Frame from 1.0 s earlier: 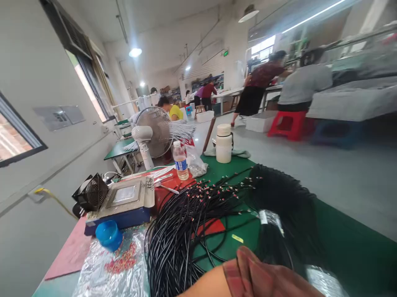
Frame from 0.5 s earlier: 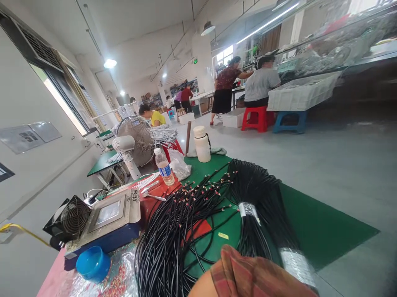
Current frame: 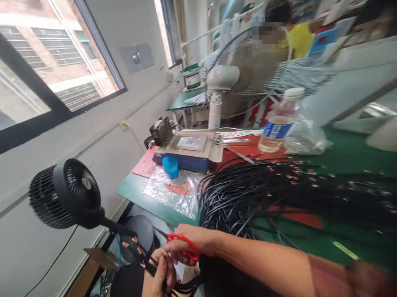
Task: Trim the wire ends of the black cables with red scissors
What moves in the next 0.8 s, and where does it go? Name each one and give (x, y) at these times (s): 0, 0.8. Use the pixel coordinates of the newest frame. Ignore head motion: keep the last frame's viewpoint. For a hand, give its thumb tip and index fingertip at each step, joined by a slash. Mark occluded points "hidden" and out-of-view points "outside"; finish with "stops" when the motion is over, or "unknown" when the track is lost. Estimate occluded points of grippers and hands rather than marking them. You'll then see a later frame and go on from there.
right hand: (163, 247)/(178, 260) (165, 257)/(179, 262)

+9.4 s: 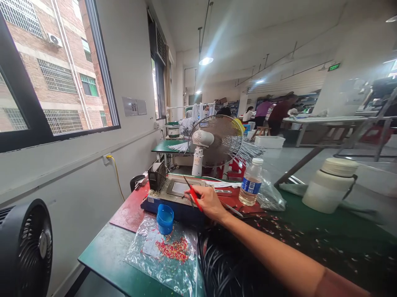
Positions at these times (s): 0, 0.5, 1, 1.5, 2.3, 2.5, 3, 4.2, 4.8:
red scissors: (194, 195) (171, 219) outside outside outside outside outside outside outside
single black cable: (202, 235) (185, 271) outside outside outside outside outside outside outside
right hand: (186, 193)/(188, 197) (170, 214)/(175, 223) outside outside outside outside outside outside outside

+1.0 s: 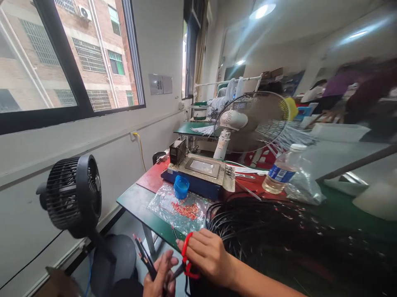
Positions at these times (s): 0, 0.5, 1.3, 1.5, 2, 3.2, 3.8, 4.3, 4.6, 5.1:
red scissors: (185, 252) (184, 288) (197, 275) (198, 278) (198, 279) (198, 278) (198, 281) (190, 276) (198, 271) (362, 219)
small bunch of black cables: (151, 266) (150, 284) (148, 285) (145, 287) (146, 288) (148, 291) (151, 290) (151, 293) (150, 296) (174, 296)
single black cable: (177, 271) (170, 275) (175, 288) (172, 290) (172, 289) (173, 289) (176, 292) outside (194, 295) (279, 239)
left hand: (166, 256)/(170, 254) (170, 270)/(169, 269) (170, 273)/(163, 268) (167, 271)/(159, 267) (167, 271)/(159, 267) (166, 277)/(161, 270) (169, 276)/(162, 268) (176, 275)/(162, 268) (170, 274)/(166, 267) (174, 275)/(167, 261)
right hand: (185, 250)/(183, 251) (185, 292)/(187, 293) (190, 292)/outside outside outside outside outside (184, 291)/(194, 285) (191, 277)/(204, 273) (329, 204)/(336, 213)

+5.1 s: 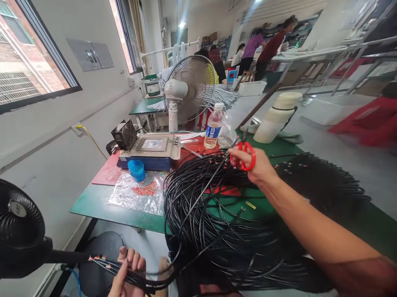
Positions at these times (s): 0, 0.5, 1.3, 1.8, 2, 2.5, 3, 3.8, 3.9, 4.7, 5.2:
red scissors: (244, 154) (200, 213) (149, 247) (149, 254) (148, 251) (148, 240) (144, 248) (148, 255) (149, 254) (149, 254) (149, 247)
small bunch of black cables: (132, 278) (120, 287) outside outside outside (99, 296) outside (98, 296) (100, 296) (106, 291) (111, 288)
single black cable: hidden hidden (130, 238) (126, 277) (124, 293) (130, 292) (130, 292) (129, 292) (130, 292) (133, 293) (136, 293)
left hand: (130, 260)/(125, 251) (127, 264)/(121, 252) (104, 275)/(93, 266) unknown
right hand: (228, 150)/(233, 155) (194, 209)/(191, 211) (141, 258)/(154, 243) (143, 273)/(154, 260) (140, 275)/(147, 254) (136, 255)/(140, 250) (143, 246)/(145, 241) (142, 281)/(153, 253) (142, 280)/(155, 252) (142, 272)/(156, 252) (137, 262)/(155, 252)

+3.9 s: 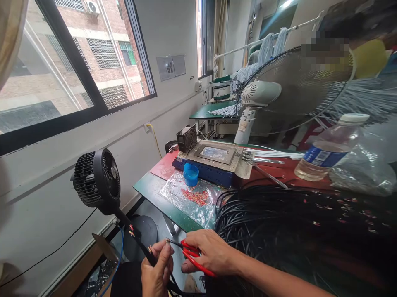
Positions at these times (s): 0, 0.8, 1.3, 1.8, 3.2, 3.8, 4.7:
red scissors: (192, 255) (192, 255) (194, 249) (200, 242) (197, 238) (191, 242) (186, 270)
small bunch of black cables: (150, 257) (153, 257) (156, 257) (163, 259) (169, 255) (160, 254) (158, 253)
single black cable: (171, 273) (173, 276) (175, 278) (184, 276) (187, 279) hidden hidden
left hand: (168, 244)/(167, 243) (169, 241)/(169, 242) (174, 245)/(173, 244) (183, 250)/(181, 247) (184, 248)/(186, 250) (175, 243)/(175, 242) (168, 239)/(172, 241)
right hand: (182, 272)/(198, 258) (183, 265)/(199, 259) (181, 254)/(199, 258) (185, 244)/(194, 253) (186, 240)/(194, 254) (182, 248)/(192, 250) (186, 274)/(194, 274)

